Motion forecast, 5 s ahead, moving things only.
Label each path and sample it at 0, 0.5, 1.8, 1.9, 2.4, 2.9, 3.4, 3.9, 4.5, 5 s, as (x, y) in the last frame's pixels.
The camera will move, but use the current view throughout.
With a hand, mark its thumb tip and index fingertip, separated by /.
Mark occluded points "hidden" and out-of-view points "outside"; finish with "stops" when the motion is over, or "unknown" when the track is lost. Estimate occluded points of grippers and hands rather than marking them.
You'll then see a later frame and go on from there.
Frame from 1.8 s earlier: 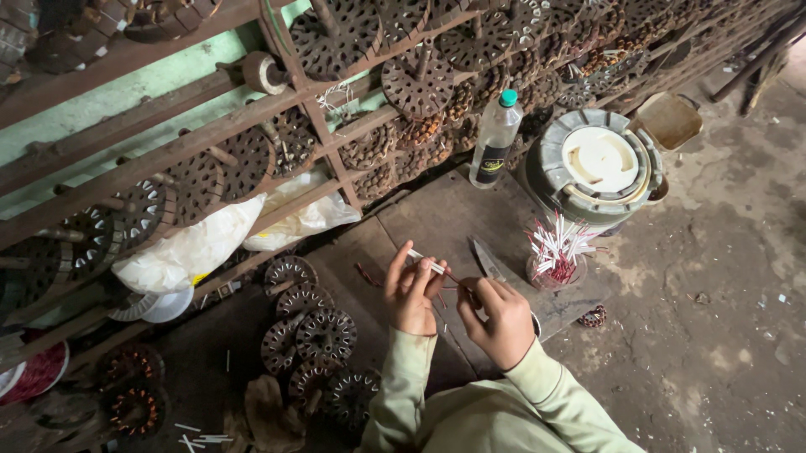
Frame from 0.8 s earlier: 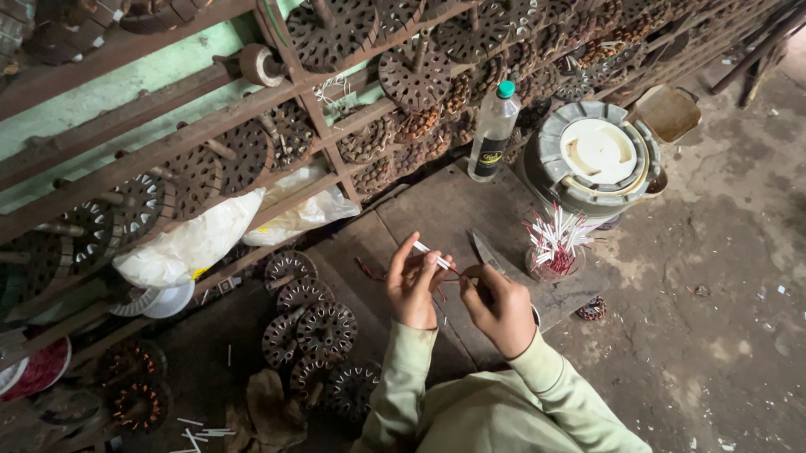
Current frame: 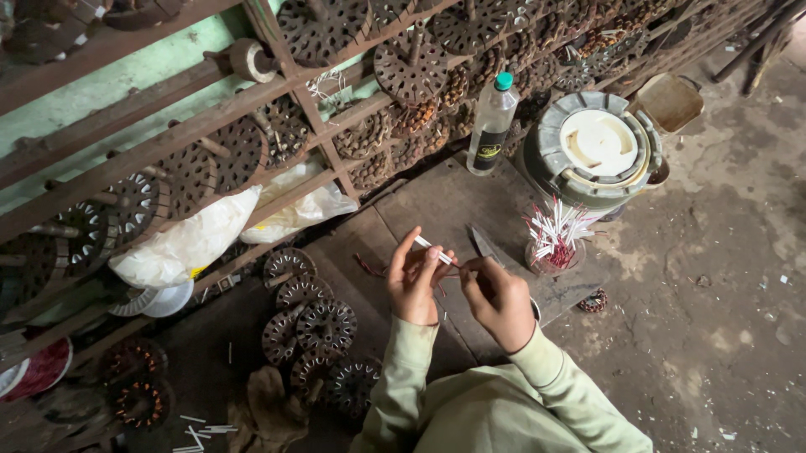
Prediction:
pair of white insulating sleeves: (433, 249) (444, 255) (478, 274) (490, 284) hidden hidden hidden hidden hidden hidden
short red wire: (461, 268) (472, 279) (490, 295) (499, 305) (593, 248) (564, 244) hidden hidden hidden hidden
short red wire: hidden hidden hidden hidden (405, 284) (409, 290) (465, 276) hidden hidden hidden
left hand: (433, 252)/(418, 229) (448, 263)/(435, 239) (480, 284)/(477, 267) (494, 292)/(492, 276) (415, 289)/(393, 266) (415, 291)/(409, 287) (476, 347)/(472, 339) (221, 383)/(208, 385) (200, 405)/(193, 431) (205, 397)/(195, 415)
right hand: (467, 277)/(466, 273) (473, 273)/(473, 255) (492, 306)/(490, 278) (500, 314)/(498, 285) (593, 241)/(602, 237) (564, 237)/(575, 224) (483, 265)/(472, 271) (496, 256)/(480, 268) (491, 282)/(487, 286) (499, 293)/(491, 293)

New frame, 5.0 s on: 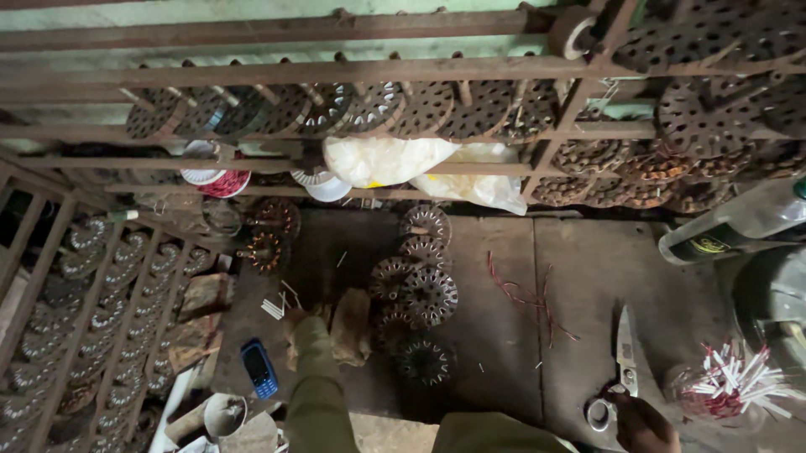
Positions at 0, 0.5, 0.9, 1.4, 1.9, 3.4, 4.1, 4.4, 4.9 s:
pair of white insulating sleeves: hidden (462, 336) (538, 452) (598, 333) (607, 338) (623, 355) (640, 379) (650, 399) (790, 415)
short red wire: hidden hidden (598, 404) (643, 381) (661, 401) (651, 425) (645, 420) (675, 438) (777, 434)
left hand: (309, 289)/(294, 296) (460, 363)/(449, 312) outside/(551, 442) (596, 345)/(585, 294) (606, 351)/(590, 297) (624, 368)/(612, 305) (635, 398)/(641, 365) (638, 423)/(652, 378) (497, 366)/(496, 324)
right hand: (616, 397)/(604, 389) (596, 394)/(594, 385) (599, 407)/(598, 395) (641, 400)/(641, 395) (656, 413)/(667, 412) (663, 430)/(684, 404) (646, 435)/(658, 403) (662, 436)/(673, 430) (789, 419)/(800, 427)

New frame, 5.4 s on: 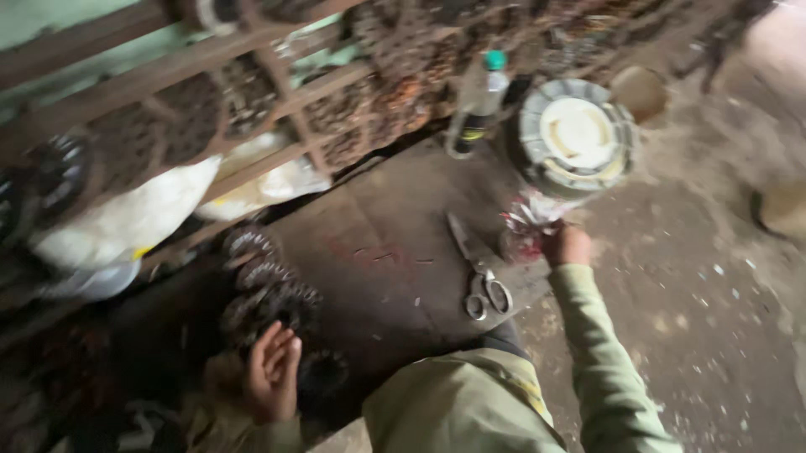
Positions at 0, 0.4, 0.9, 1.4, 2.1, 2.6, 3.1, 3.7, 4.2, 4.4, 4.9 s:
pair of white insulating sleeves: hidden hidden hidden hidden hidden hidden (437, 367) (435, 361) (449, 328) (456, 311) (482, 250)
short red wire: hidden hidden hidden (447, 260) hidden hidden (419, 335) (424, 319) (472, 294) (462, 301) (523, 303)
left hand: (292, 339)/(276, 323) (135, 397)/(114, 406) (134, 392)/(122, 397) (125, 395)/(115, 406) (116, 413)/(123, 423) (140, 388)/(131, 391) (424, 398)/(430, 357) (433, 374)/(432, 344) (439, 321)/(436, 291) (423, 303)/(420, 273) (486, 259)/(468, 212)
right hand: (535, 225)/(549, 219) (450, 276)/(445, 253) (407, 258)/(401, 241) (457, 248)/(451, 244) (483, 250)/(478, 248) (465, 288)/(460, 284) (430, 328)/(424, 320) (422, 335)/(425, 331) (477, 299)/(480, 310) (470, 314)/(470, 315) (529, 318)/(530, 319)

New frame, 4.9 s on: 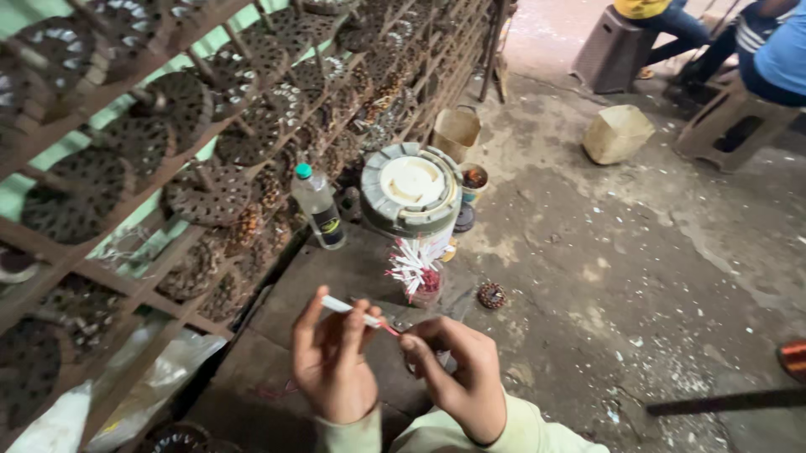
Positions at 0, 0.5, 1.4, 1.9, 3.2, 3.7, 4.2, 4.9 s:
pair of white insulating sleeves: (350, 311) (362, 308) (356, 309) (360, 310) (419, 251) hidden hidden hidden
short red wire: (394, 332) (405, 330) (387, 339) (396, 335) (427, 267) (426, 274) hidden hidden
left hand: (355, 316)/(323, 289) (365, 312)/(331, 285) (361, 315)/(332, 284) (370, 314)/(335, 285) (365, 356)/(327, 323) outside/(301, 445) outside outside
right hand: (405, 341)/(407, 341) (418, 342)/(422, 338) (393, 353)/(396, 348) (411, 336)/(408, 311) (432, 260)/(433, 254) (413, 268)/(420, 265) (350, 337)/(356, 325) (339, 350)/(335, 339)

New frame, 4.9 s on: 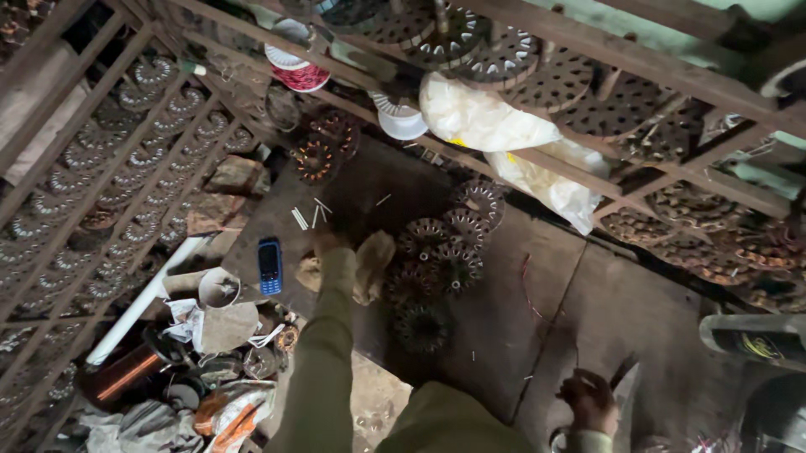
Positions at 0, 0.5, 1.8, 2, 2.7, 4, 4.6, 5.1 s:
pair of white insulating sleeves: (320, 211) hidden (500, 298) (586, 344) (607, 366) (616, 376) (623, 383) (631, 406)
short red wire: (577, 362) hidden (576, 402) (607, 414) (621, 426) (638, 441) (636, 442) outside
left hand: (338, 215)/(335, 222) (314, 193)/(318, 202) (497, 304)/(503, 293) (584, 357)/(595, 313) (605, 381)/(619, 337) (615, 392)/(628, 347) (621, 401)/(638, 356) (631, 429)/(646, 363)
right hand: (570, 366)/(577, 355) (569, 406)/(569, 399) (574, 417)/(576, 415) (605, 425)/(604, 420) (616, 441)/(625, 444) outside outside outside

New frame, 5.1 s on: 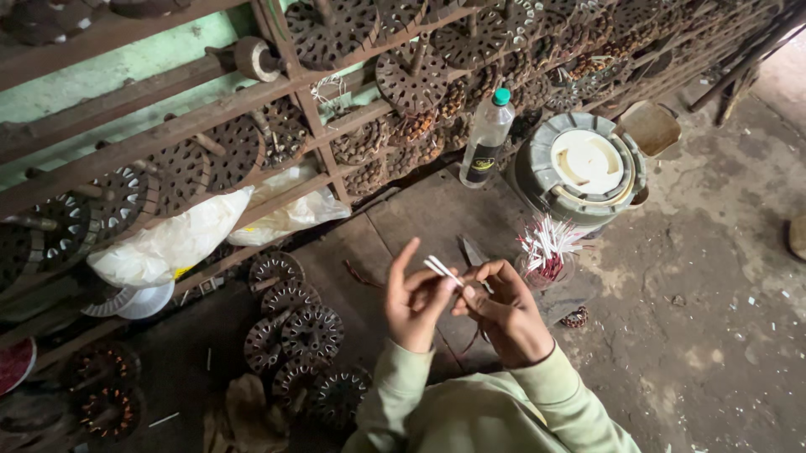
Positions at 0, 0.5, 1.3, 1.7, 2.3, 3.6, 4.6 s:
pair of white insulating sleeves: (442, 269) (450, 275) (455, 281) (525, 265) hidden hidden hidden
short red wire: (469, 294) (474, 299) (472, 305) (535, 287) (554, 256) hidden hidden
short red wire: hidden hidden hidden hidden hidden (438, 327) (452, 277)
left hand: (449, 281)/(417, 241) (454, 286)/(422, 245) (457, 293)/(448, 266) (478, 310)/(468, 275) (323, 339)/(308, 321) (179, 382)/(141, 403) (143, 442)/outside
right hand: (473, 291)/(477, 278) (479, 292)/(481, 274) (473, 312)/(471, 297) (528, 291)/(525, 279) (548, 252)/(556, 248) (420, 320)/(419, 302) (466, 270)/(462, 268)

